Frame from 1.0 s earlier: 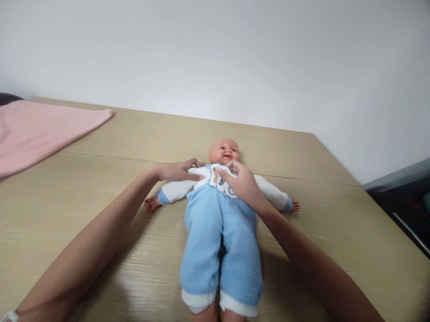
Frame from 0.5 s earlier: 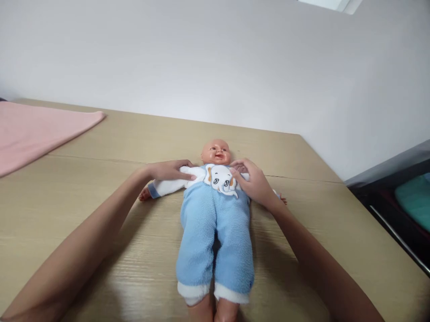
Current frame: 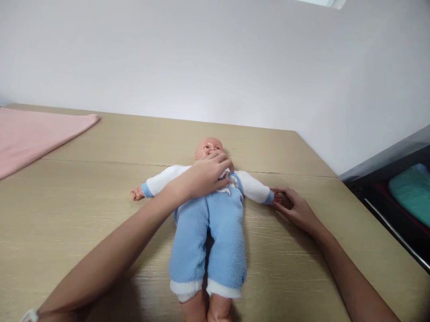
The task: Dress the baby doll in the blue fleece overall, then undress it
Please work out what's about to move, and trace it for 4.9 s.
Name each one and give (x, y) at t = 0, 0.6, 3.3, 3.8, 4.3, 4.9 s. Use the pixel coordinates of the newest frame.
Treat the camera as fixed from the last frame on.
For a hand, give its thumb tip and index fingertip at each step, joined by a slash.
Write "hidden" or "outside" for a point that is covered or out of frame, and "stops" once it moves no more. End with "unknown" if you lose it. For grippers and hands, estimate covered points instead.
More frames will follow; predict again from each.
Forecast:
left hand: (234, 181)/(234, 176) (247, 185)/(248, 181) (225, 165)/(230, 166) (226, 168)/(231, 170) (224, 167)/(227, 164) (181, 193)/(181, 197)
right hand: (270, 202)/(270, 191) (264, 177)/(268, 167) unknown

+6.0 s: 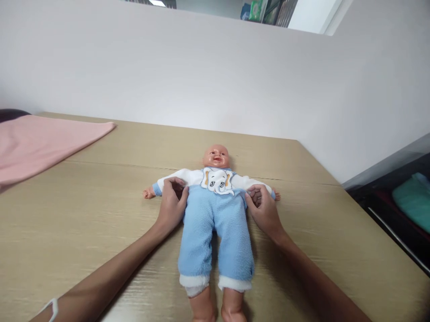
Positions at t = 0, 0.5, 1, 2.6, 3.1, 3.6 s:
baby doll in white top: (216, 199) (216, 198) (213, 199) (193, 187) (184, 181) (183, 181)
blue fleece overall: (215, 223) (215, 223) (212, 225) (192, 223) (176, 219) (173, 218)
left hand: (186, 185)/(181, 182) (249, 192)/(252, 173) (248, 194)/(244, 182) (184, 146)/(189, 148) unknown
right hand: (246, 192)/(250, 191) (275, 182)/(276, 183) (264, 188)/(261, 191) (206, 180)/(206, 175) (192, 189)/(194, 176) (199, 175)/(197, 183)

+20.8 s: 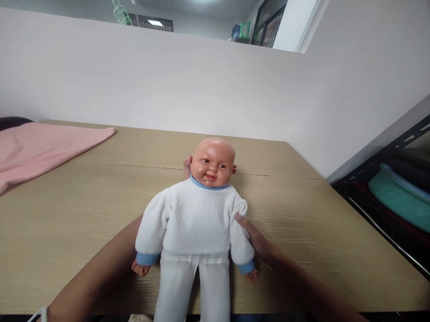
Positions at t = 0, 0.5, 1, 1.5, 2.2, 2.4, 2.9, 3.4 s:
baby doll in white top: (200, 233) (204, 206) (205, 190) stops
left hand: (189, 149)/(226, 156) (195, 145)/(214, 143) (200, 141)/(212, 146) (203, 143)/(214, 151) stops
right hand: (233, 211)/(222, 222) (232, 183)/(224, 195) (238, 184)/(244, 206) (238, 186)/(232, 187) (237, 189)/(233, 185) (237, 188)/(232, 187) stops

